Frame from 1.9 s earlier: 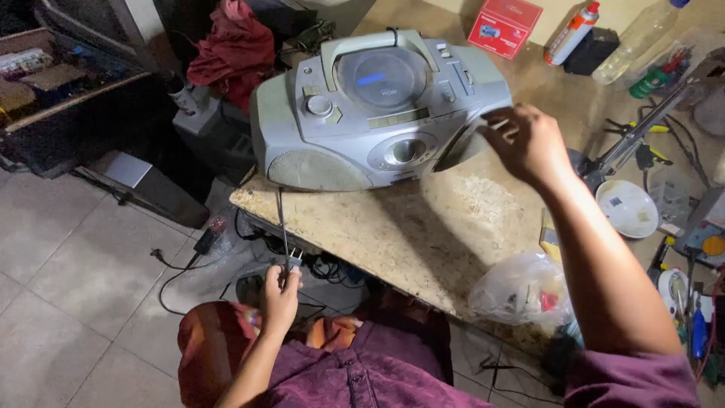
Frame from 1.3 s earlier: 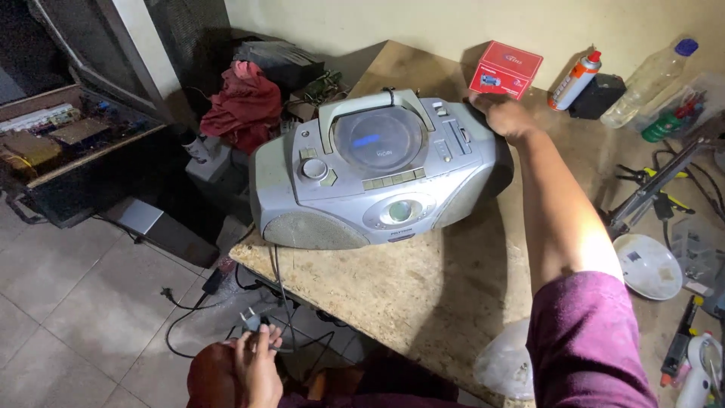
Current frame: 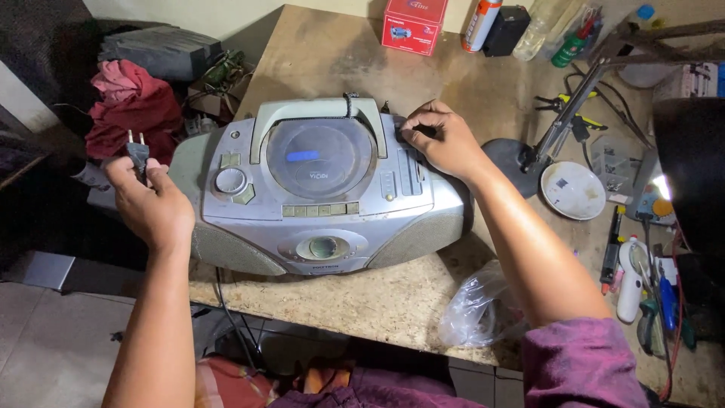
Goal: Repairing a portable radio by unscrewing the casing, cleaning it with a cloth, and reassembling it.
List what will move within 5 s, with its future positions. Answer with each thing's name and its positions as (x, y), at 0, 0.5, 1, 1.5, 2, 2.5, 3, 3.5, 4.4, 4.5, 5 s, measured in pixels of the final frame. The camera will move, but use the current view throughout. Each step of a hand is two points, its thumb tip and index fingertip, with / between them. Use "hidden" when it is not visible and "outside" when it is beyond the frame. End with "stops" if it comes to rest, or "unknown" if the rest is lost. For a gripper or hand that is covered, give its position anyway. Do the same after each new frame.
black power plug with cord: (138, 155) (141, 156) (140, 156) (141, 156) (142, 156) (141, 157) (131, 156) (158, 357) (255, 328) stops
left hand: (148, 170)/(137, 164) (152, 171)/(140, 167) (151, 169)/(139, 165) (153, 169)/(141, 166) (152, 171)/(140, 167) (152, 171)/(140, 167) (143, 170)/(132, 166) (169, 355)/(179, 351) (260, 329)/(262, 345) (261, 327)/(264, 346) (263, 325)/(261, 323)
right hand: (405, 134)/(401, 132) (401, 134)/(402, 128) (407, 125)/(405, 126) (405, 130)/(402, 129) (401, 135)/(402, 130) (400, 137)/(403, 130) (402, 133)/(404, 127) (410, 119)/(409, 115) (419, 119)/(415, 116) (416, 120)/(417, 116) (408, 128)/(409, 120)

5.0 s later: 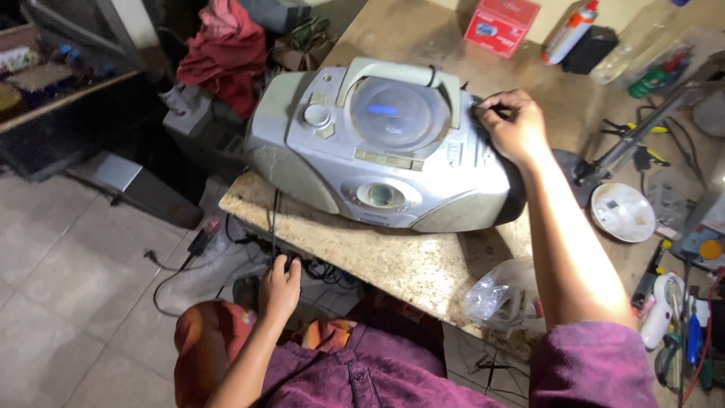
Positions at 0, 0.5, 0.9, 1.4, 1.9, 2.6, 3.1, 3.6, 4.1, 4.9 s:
black power plug with cord: (285, 264) hidden hidden hidden (288, 272) (283, 274) (281, 273) (270, 284) (265, 294) (272, 284)
left hand: (295, 263)/(291, 264) (311, 203)/(307, 198) (310, 120)/(304, 111) (288, 158)/(276, 148) (297, 269)/(285, 263) (292, 265)/(288, 262) (290, 266)/(285, 263) (282, 275)/(273, 276) (276, 285)/(269, 285) (281, 276)/(273, 276)
right hand: (479, 111)/(481, 105) (479, 114)/(481, 108) (481, 113)/(480, 107) (481, 111)/(482, 105) (491, 125)/(491, 123) (489, 159)/(488, 140) (502, 158)/(489, 152) (476, 172)/(489, 140) (498, 174)/(494, 150) (484, 171)/(494, 135)

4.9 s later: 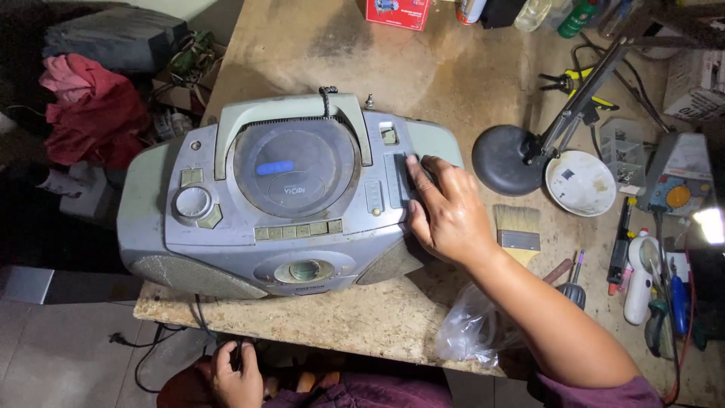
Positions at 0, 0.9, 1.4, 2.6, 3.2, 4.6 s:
left hand: (244, 345)/(236, 346) (247, 339)/(241, 336) (247, 337)/(243, 335) (247, 339)/(247, 339) (246, 337)/(244, 336) (253, 339)/(254, 341)
right hand: (412, 202)/(412, 158) (411, 200)/(412, 174) (414, 199)/(410, 175) (416, 201)/(415, 176) (414, 201)/(412, 179) (425, 197)/(420, 176)

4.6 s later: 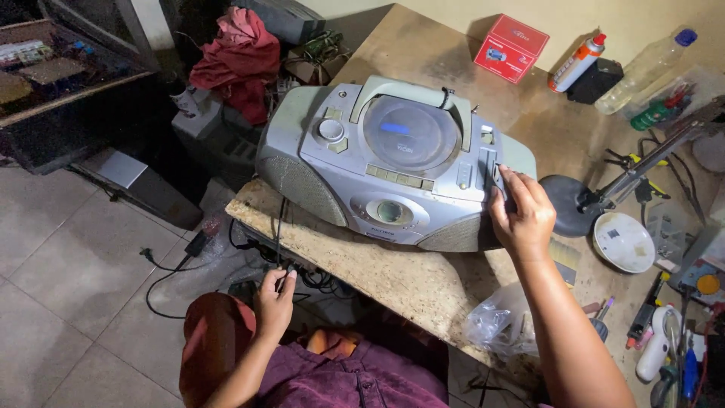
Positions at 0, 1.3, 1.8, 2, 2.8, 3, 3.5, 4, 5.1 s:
black power plug with cord: (282, 282) (281, 278) (285, 278) (283, 279) (280, 279) (275, 278) (269, 276) (264, 278) (262, 279)
clear plastic bag of parts: (502, 322) (502, 322) (502, 322) (502, 322) (502, 322) (502, 322) (515, 318) (516, 312) (517, 311)
left hand: (292, 275)/(290, 278) (290, 268)/(290, 267) (294, 269)/(292, 269) (294, 270)/(291, 269) (294, 270)/(287, 267) (289, 271)/(282, 267) (279, 268)/(274, 267) (271, 275)/(267, 275) (272, 270)/(269, 270)
right hand: (499, 188)/(503, 169) (350, 155)/(341, 141) (359, 163)/(348, 151) (364, 157)/(353, 133) (558, 204)/(567, 192) (604, 272)/(613, 264) (497, 346)/(515, 303) (499, 335)/(523, 295) (512, 329)/(522, 304)

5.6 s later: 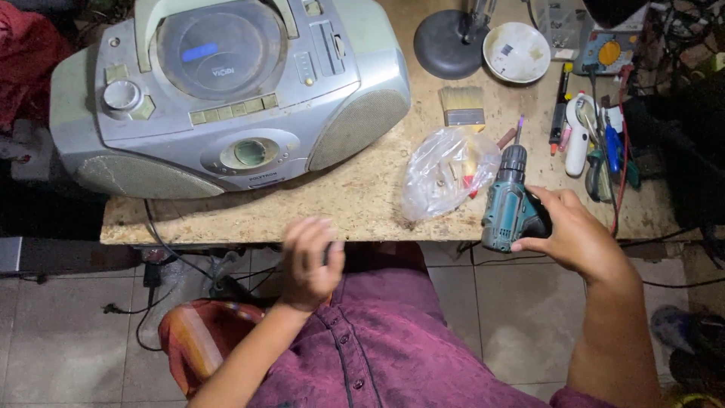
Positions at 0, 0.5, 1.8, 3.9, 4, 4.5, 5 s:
silver portable radio: (232, 96) (232, 96) (232, 96) (232, 96) (232, 96) (232, 96) (251, 100)
clear plastic bag of parts: (450, 172) (434, 173) (428, 155) (412, 136) stops
teal cordless drill: (507, 206) (510, 207) (535, 245) (573, 226) (559, 200) (563, 122) (586, 180)
left hand: (339, 241)/(336, 231) (423, 179)/(423, 175) (412, 171)/(414, 164) (240, 123)/(245, 102) (246, 134)/(247, 99) (242, 70)/(242, 31) outside
right hand: (514, 247)/(528, 189) (535, 242)/(539, 184) (526, 270)/(506, 257) (582, 257)/(540, 253) (552, 221)/(524, 236) (552, 102)/(494, 150) (563, 184)/(512, 208)

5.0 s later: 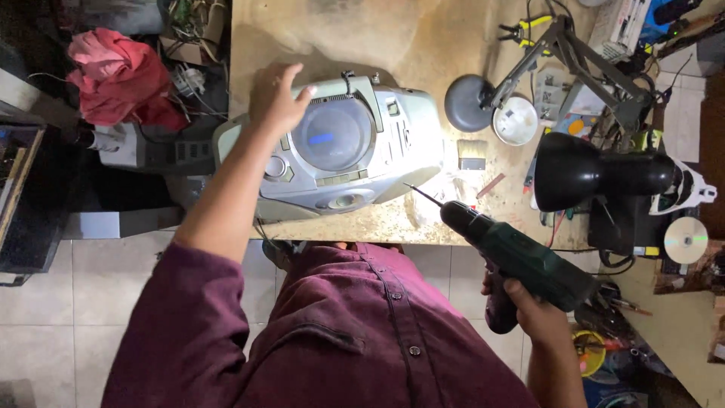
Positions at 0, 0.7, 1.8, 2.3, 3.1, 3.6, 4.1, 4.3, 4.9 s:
silver portable radio: (332, 153) (329, 152) (332, 152) (332, 152) (330, 139) (325, 132) stops
teal cordless drill: (521, 258) (531, 242) (446, 146) (433, 133) (471, 167) (457, 155) (475, 153) (472, 159) (473, 149)
left hand: (313, 89)/(301, 68) (318, 153)/(308, 134) (338, 87)/(341, 81) (326, 88)/(330, 84) (311, 99)/(315, 99) (326, 101)/(329, 95) (380, 91)/(378, 90) (382, 98)/(384, 96) (385, 109)/(383, 109)
right hand: (507, 279)/(488, 273) (507, 258)/(486, 269) (425, 175)/(417, 187) (413, 156)/(408, 168) (450, 185)/(443, 193) (437, 176)/(434, 176) (451, 171)/(445, 179) (453, 181)/(449, 180) (453, 171)/(456, 184)

